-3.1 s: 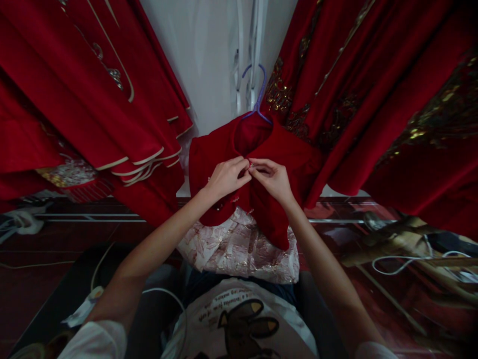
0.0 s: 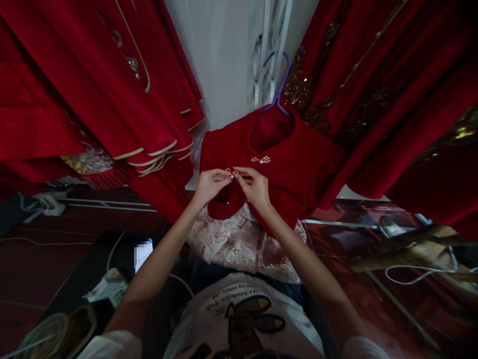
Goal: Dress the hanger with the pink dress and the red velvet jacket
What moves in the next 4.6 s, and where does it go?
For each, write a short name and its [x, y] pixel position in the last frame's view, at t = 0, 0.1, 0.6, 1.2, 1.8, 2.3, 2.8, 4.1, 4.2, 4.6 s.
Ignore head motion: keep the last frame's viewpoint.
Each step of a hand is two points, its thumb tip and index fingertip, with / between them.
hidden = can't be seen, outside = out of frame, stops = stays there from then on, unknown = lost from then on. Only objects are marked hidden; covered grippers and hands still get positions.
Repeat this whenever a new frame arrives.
left hand: [234, 180]/[231, 176] [231, 182]/[228, 176] [230, 215]/[232, 208] [236, 216]/[238, 212] [235, 210]/[234, 206] [234, 212]/[235, 208] [227, 207]/[231, 202] [236, 212]/[236, 212] [236, 206]/[236, 204] [232, 178]/[234, 175]
right hand: [238, 174]/[233, 168] [241, 178]/[235, 171] [249, 212]/[251, 204] [246, 219]/[248, 211] [242, 208]/[240, 205] [240, 208]/[238, 204] [242, 207]/[241, 203] [241, 212]/[244, 212] [244, 213]/[247, 213] [256, 215]/[258, 215]

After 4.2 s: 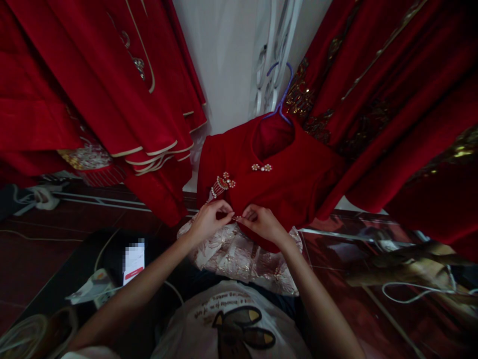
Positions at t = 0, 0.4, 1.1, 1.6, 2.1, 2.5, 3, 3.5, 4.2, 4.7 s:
red velvet jacket: [262, 179] [265, 180] [269, 186] [277, 190] [277, 188] [273, 188] [272, 188] [273, 187] [275, 155] [277, 146]
left hand: [232, 212]/[232, 210] [229, 183]/[232, 180] [234, 180]/[234, 181] [264, 172]/[264, 165] [269, 170]/[267, 168] [266, 168]/[264, 166] [265, 170]/[266, 170] [259, 166]/[254, 166] [254, 195]/[248, 174] [231, 165]/[215, 142]
right hand: [240, 219]/[243, 219] [252, 222]/[253, 222] [253, 224]/[255, 224] [267, 228]/[264, 220] [267, 222]/[264, 205] [312, 201]/[308, 180] [327, 204]/[318, 191] [269, 149]/[284, 134] [266, 183]/[296, 169] [304, 179]/[334, 157]

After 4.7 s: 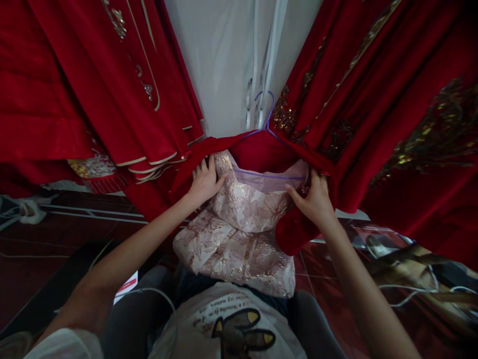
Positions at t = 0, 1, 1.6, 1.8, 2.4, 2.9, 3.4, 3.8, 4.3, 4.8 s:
red velvet jacket: [260, 155] [295, 219] stops
pink brocade dress: [239, 227] [243, 225] [243, 232] [244, 232] [249, 231] [246, 232] [245, 231] [247, 230] [246, 234] [241, 225]
purple wire hanger: [266, 128] [264, 141] [260, 141] [260, 141] [261, 145] [264, 144] [256, 143] [258, 142] [265, 143] [265, 139]
left hand: [226, 173]/[212, 153] [209, 150]/[210, 153] [231, 199]/[232, 200] [244, 179]/[242, 179] [238, 185]/[236, 187] [240, 189]/[236, 191] [228, 180]/[225, 182] [239, 187]/[237, 189] [253, 190]/[251, 193] [190, 167]/[192, 176]
right hand: [288, 184]/[311, 165] [321, 164]/[317, 160] [312, 204]/[310, 208] [316, 210]/[311, 213] [353, 189]/[351, 190] [323, 149]/[321, 151] [359, 172]/[357, 172] [321, 151]/[319, 151] [308, 149]/[305, 151] [310, 152]/[306, 155]

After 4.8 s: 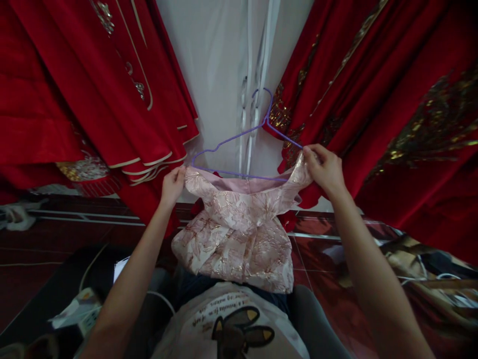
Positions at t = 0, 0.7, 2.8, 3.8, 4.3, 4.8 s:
red velvet jacket: [196, 207] [196, 207] [217, 170] [232, 156] [245, 157] [253, 158]
left hand: [186, 168]/[188, 176] [202, 138]/[206, 146] [229, 153]/[225, 159] [227, 153]/[223, 156] [230, 156]/[225, 158] [232, 161]/[228, 161]
right hand: [306, 150]/[302, 152] [300, 154]/[295, 156] [272, 135]/[273, 146] [282, 142]/[282, 136] [335, 167]/[326, 156] [311, 177]/[324, 171]

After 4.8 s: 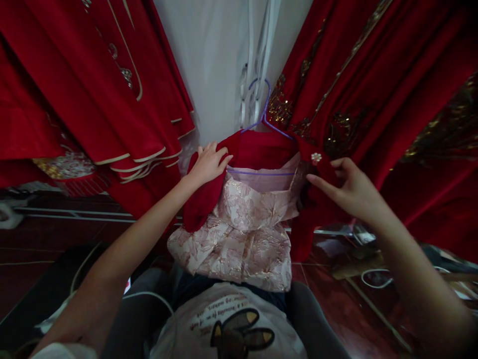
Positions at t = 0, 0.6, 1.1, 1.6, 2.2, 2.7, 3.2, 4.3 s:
red velvet jacket: [254, 155] [253, 156] [253, 157] [253, 169] [254, 173] stops
left hand: [230, 157]/[226, 157] [229, 163]/[226, 158] [208, 165]/[204, 161] [251, 172]/[252, 167] [247, 179]/[247, 175] [251, 181]/[253, 177] [257, 178]/[253, 177] [255, 179]/[254, 180]
right hand: [314, 175]/[328, 168] [270, 178]/[273, 170] [271, 183]/[269, 180] [264, 181]/[266, 169] [256, 183]/[257, 171] [261, 175]/[258, 169] [262, 174]/[258, 165] [259, 179]/[258, 168]

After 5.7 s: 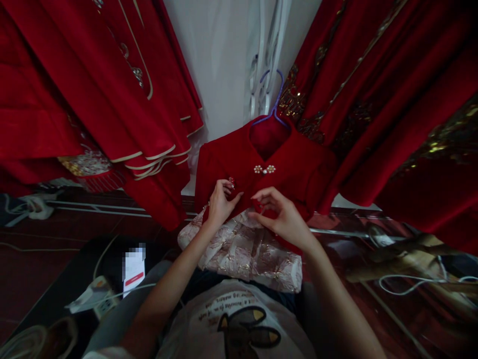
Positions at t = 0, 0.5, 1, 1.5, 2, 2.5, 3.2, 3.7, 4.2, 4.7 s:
left hand: [241, 192]/[230, 185] [232, 182]/[231, 181] [229, 183]/[231, 180] [232, 189]/[233, 184] [216, 198]/[219, 195] [229, 216]/[221, 210] [234, 221]/[234, 216] [232, 218]/[234, 216] [219, 200]/[221, 197] [234, 218]/[233, 216]
right hand: [253, 215]/[255, 201] [235, 185]/[237, 179] [236, 184]/[234, 179] [237, 185]/[234, 179] [256, 199]/[252, 195] [251, 215]/[252, 210] [243, 219]/[243, 218] [239, 215]/[236, 213] [261, 200]/[258, 199] [244, 216]/[242, 213]

